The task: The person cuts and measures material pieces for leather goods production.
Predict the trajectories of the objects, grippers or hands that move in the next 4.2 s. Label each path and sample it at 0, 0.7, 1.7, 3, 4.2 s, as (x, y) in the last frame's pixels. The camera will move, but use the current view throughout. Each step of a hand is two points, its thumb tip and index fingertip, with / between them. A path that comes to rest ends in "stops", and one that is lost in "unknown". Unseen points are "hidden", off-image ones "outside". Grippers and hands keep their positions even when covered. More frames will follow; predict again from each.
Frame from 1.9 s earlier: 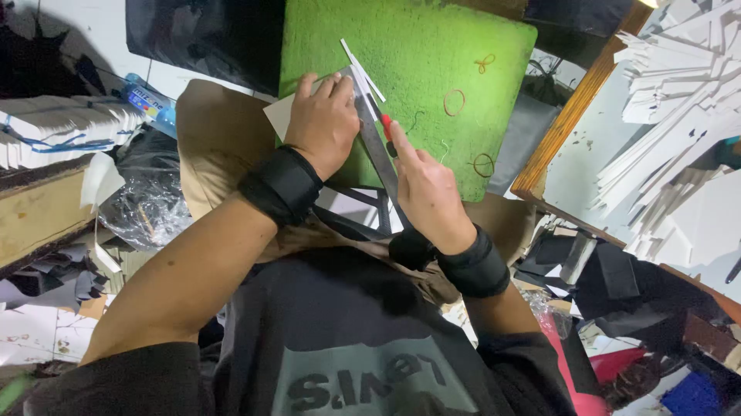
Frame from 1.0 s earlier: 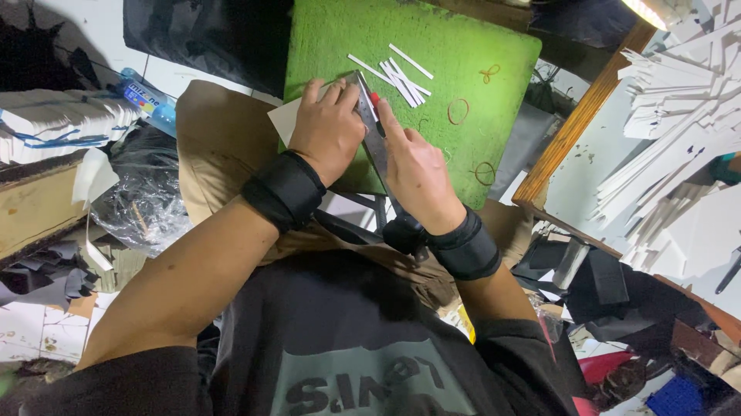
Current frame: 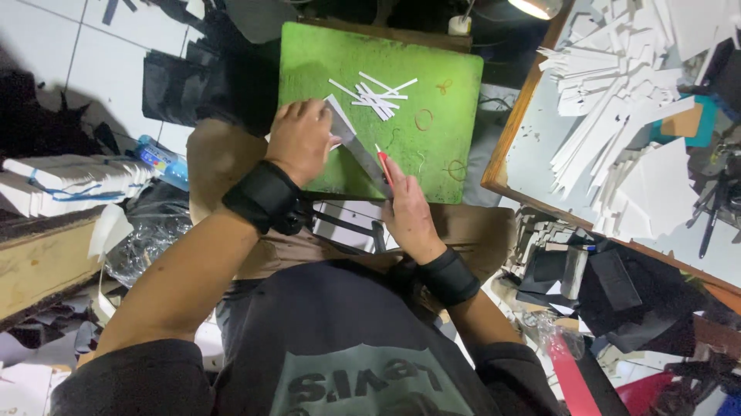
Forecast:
steel ruler: (362, 157) (405, 152) (463, 156) stops
red utility knife: (386, 168) (456, 178) (494, 170) (496, 172) (514, 180)
bunch of thin white strips: (376, 97) (376, 97) (393, 100) (380, 96) (402, 81)
left hand: (339, 141)/(327, 116) (357, 112)/(353, 96) (384, 83)/(383, 87) (362, 91)/(359, 92) (388, 77)/(387, 74)
right hand: (390, 205)/(393, 157) (432, 193)/(447, 151) (449, 187)/(479, 148) (449, 188)/(478, 150) (454, 188)/(484, 153)

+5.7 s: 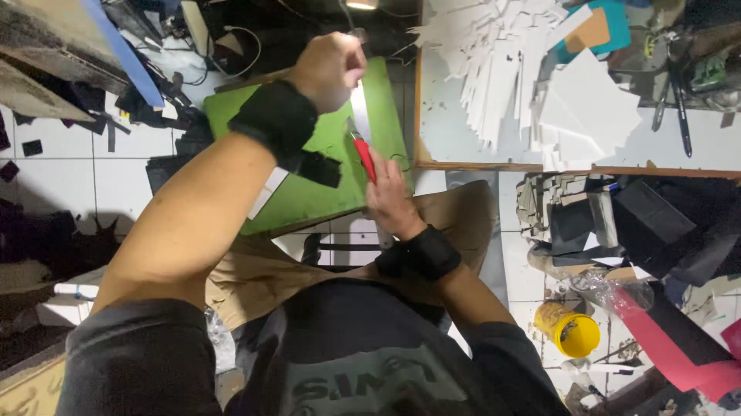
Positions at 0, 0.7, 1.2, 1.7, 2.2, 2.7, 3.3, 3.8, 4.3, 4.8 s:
steel ruler: (369, 159) (369, 159) (369, 159) (369, 159) (369, 159) (369, 159) (369, 159) (378, 140) (349, 140) (342, 149)
red utility knife: (365, 156) (332, 188) stops
teal leather card holder: (592, 31) (592, 31) (592, 31) (592, 31) (593, 36) (610, 20) (330, 151) (303, 125) (306, 116) (310, 123)
left hand: (362, 72)/(357, 69) (330, 138)/(321, 136) (351, 152)/(344, 147) (355, 158)/(349, 153) (354, 160)/(350, 155) (360, 151)/(357, 147) (315, 141)/(315, 133) (280, 125)/(275, 107) (278, 117)/(276, 96) (278, 119)/(280, 102)
right hand: (371, 185)/(369, 157) (439, 164)/(446, 136) (605, 101)/(622, 80) (608, 94)/(591, 91) (616, 88)/(612, 63) (666, 54)/(651, 47) (366, 155)/(359, 152) (393, 204)/(395, 157) (390, 188)/(389, 162) (389, 191)/(380, 163)

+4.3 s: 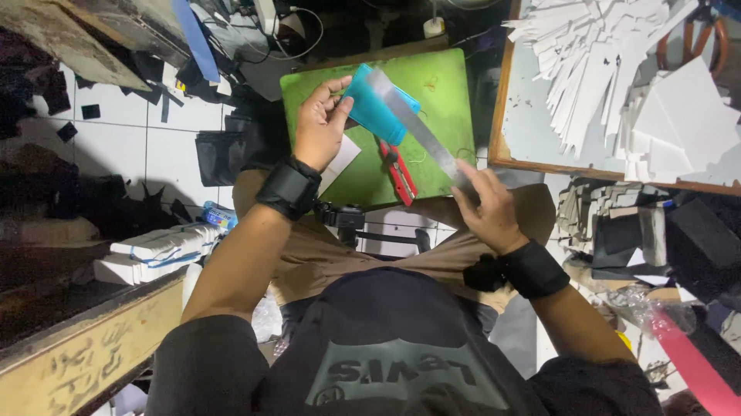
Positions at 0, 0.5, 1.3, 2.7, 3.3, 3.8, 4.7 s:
steel ruler: (421, 134) (411, 141) (409, 140) (417, 141) (417, 142) (419, 142) (467, 121)
teal leather card holder: (381, 104) (387, 111) (387, 112) (393, 122) (393, 123) (392, 122) (394, 97)
left hand: (351, 101)/(352, 80) (353, 103)/(357, 86) (353, 104)/(357, 88) (357, 119)/(363, 91) (357, 120)/(361, 92) (359, 119)/(363, 92) (365, 104)/(368, 110)
right hand: (456, 188)/(462, 161) (453, 190)/(450, 161) (452, 192)/(449, 161) (464, 192)/(460, 161) (464, 192)/(460, 163) (465, 192)/(460, 163) (496, 184)/(495, 167)

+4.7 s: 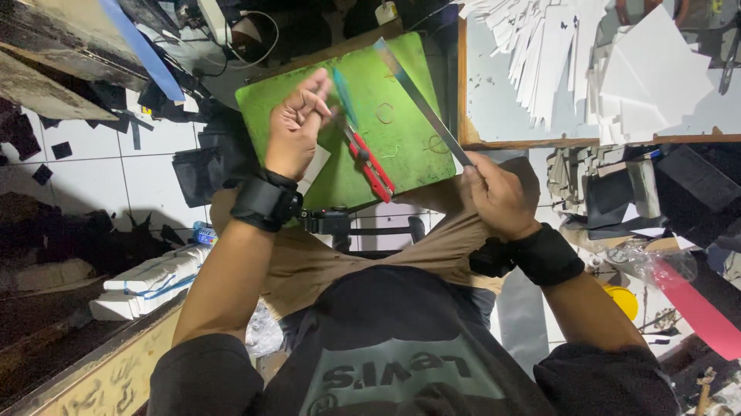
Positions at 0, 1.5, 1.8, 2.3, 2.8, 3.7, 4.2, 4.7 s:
steel ruler: (427, 109) (427, 120) (411, 133) (402, 135) (392, 138) (390, 148) (397, 144) (391, 148)
teal leather card holder: (344, 97) (359, 83) (379, 94) (380, 97) (371, 102) (366, 122) (369, 124) (363, 131)
left hand: (320, 107)/(323, 113) (345, 91)/(355, 56) (361, 115)/(348, 59) (357, 101)/(347, 73) (346, 104)/(335, 79) (341, 120)/(336, 91) (345, 121)/(340, 90) (336, 121)/(335, 101)
right hand: (466, 169)/(462, 151) (464, 180)/(460, 169) (454, 183)/(450, 174) (445, 178)/(442, 176) (437, 175)/(434, 152) (424, 183)/(409, 154) (428, 179)/(414, 153) (425, 180)/(408, 150)

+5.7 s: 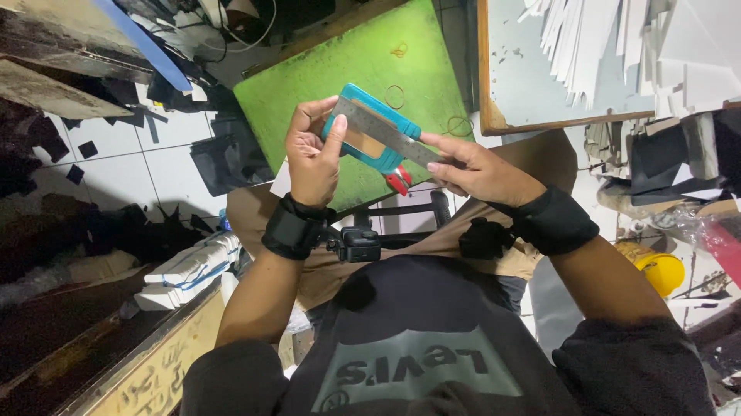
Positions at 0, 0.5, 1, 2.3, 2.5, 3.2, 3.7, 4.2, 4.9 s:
teal leather card holder: (372, 128) (364, 126) (361, 127) (357, 133) (357, 133) stops
left hand: (343, 119)/(337, 105) (336, 119)/(331, 107) (331, 119)/(325, 106) (329, 125)/(321, 112) (328, 128)/(321, 117) (331, 130)/(323, 117) stops
right hand: (434, 171)/(418, 136) (426, 168)/(411, 135) (423, 167)/(404, 136) (421, 168)/(402, 139) stops

